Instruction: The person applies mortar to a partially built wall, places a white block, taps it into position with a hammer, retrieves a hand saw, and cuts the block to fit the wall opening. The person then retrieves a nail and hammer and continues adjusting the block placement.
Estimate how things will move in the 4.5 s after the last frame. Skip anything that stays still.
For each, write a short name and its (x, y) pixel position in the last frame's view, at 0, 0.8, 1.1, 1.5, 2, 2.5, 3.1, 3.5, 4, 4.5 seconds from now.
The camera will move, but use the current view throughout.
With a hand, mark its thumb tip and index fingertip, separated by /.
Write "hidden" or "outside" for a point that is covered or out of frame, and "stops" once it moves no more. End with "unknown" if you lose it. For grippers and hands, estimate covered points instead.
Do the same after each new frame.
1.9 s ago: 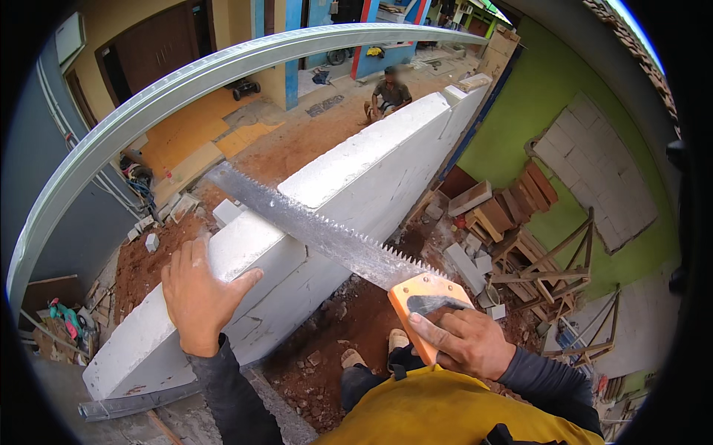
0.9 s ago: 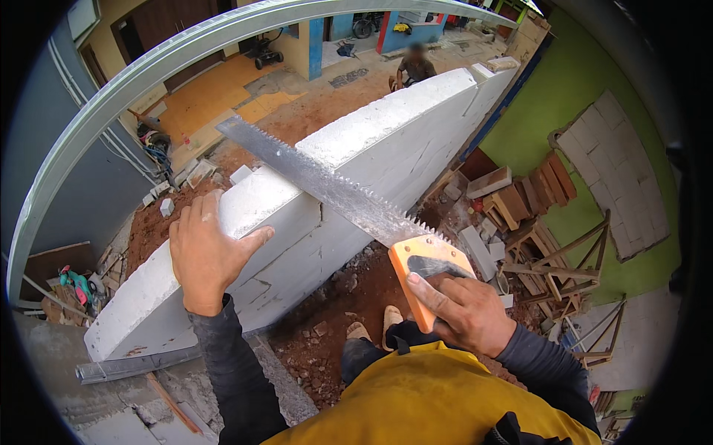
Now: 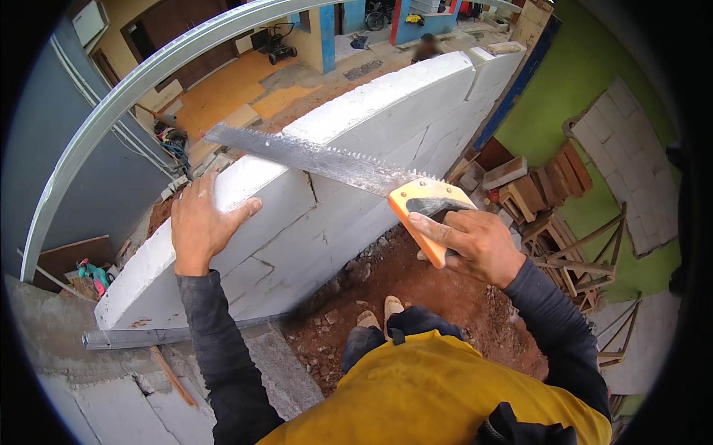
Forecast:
hand saw with orange handle: (359, 172) (358, 171) (336, 173) (333, 176) (344, 182) (354, 178) (355, 168) (331, 155) (346, 167) (333, 154)
right hand: (436, 257)/(411, 213) (431, 254)/(417, 203) (395, 277)/(379, 208) (385, 286)/(370, 208) (390, 285)/(376, 213) (405, 273)/(388, 209) (409, 250)/(393, 193) (399, 247)/(376, 186) (403, 241)/(385, 185) (410, 232)/(393, 177)

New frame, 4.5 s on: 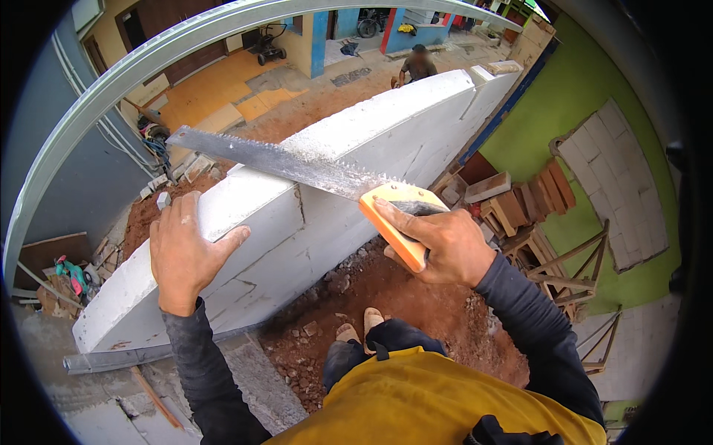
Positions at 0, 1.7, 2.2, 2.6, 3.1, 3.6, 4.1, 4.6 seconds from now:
hand saw with orange handle: (330, 178) (344, 196) (358, 201) (371, 200) (356, 183) (347, 167) (465, 231) (505, 310)
left hand: (239, 231)/(197, 198) (243, 232)/(195, 194) (238, 231)/(194, 192) (239, 233)/(196, 196) (236, 233)/(195, 196) (248, 233)/(200, 201) (281, 219)/(231, 171) (318, 182)/(297, 145)
right hand: (407, 265)/(394, 209) (370, 306)/(376, 232) (378, 302)/(388, 230) (396, 291)/(396, 225) (396, 277)/(393, 218) (409, 257)/(406, 201) (548, 304)/(540, 286) (544, 328)/(537, 343)

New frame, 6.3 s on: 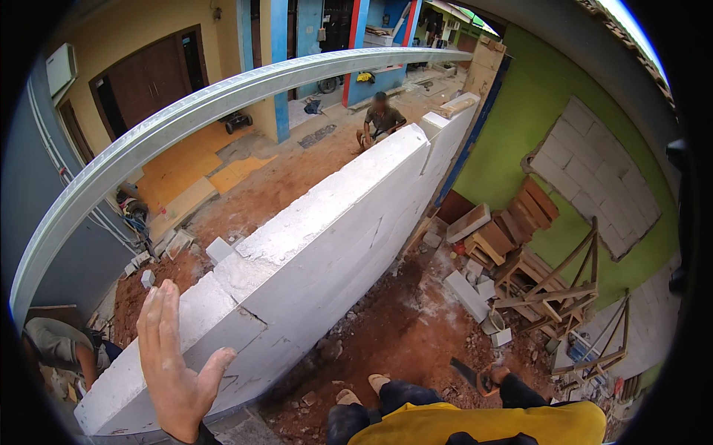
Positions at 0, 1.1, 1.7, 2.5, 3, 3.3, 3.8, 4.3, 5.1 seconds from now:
hand saw with orange handle: (472, 376) (472, 379) (467, 407) (458, 400) (465, 405) (466, 404) (462, 408) (457, 407) (452, 402)
right hand: (481, 373)/(488, 375) (491, 377)/(486, 374) (480, 404)/(479, 403) (476, 394)/(480, 401) (473, 397)/(472, 400) (472, 395)/(473, 403) (473, 398)/(472, 408) (466, 398)/(464, 406) (464, 398)/(463, 399)

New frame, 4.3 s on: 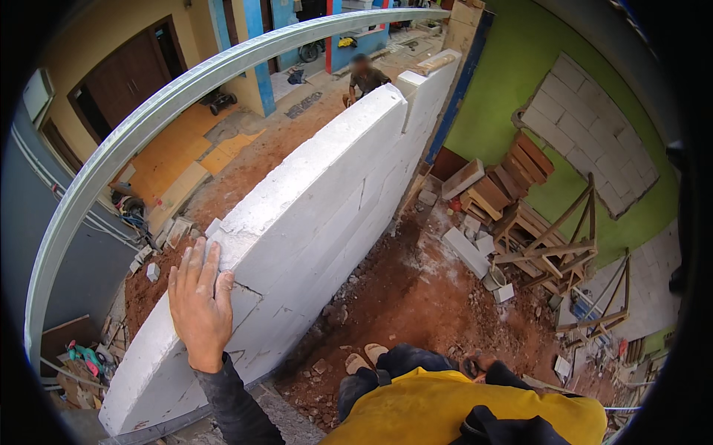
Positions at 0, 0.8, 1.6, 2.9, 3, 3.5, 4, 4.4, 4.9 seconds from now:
hand saw with orange handle: (461, 366) (456, 361) (458, 365) (458, 362) (458, 362) (456, 353) (456, 339) (450, 332) (462, 358)
left hand: (230, 277)/(214, 246) (220, 274)/(207, 246) (223, 290)/(217, 284) (223, 291)/(194, 272) (221, 291)/(188, 262) unknown
right hand: (469, 357)/(467, 364) (467, 356)/(467, 358) (471, 357)/(466, 362) (463, 355)/(464, 360) (463, 354)/(464, 360) (458, 346)/(459, 351) (466, 327)/(466, 331) (468, 333)/(463, 342) (461, 350)/(459, 361)

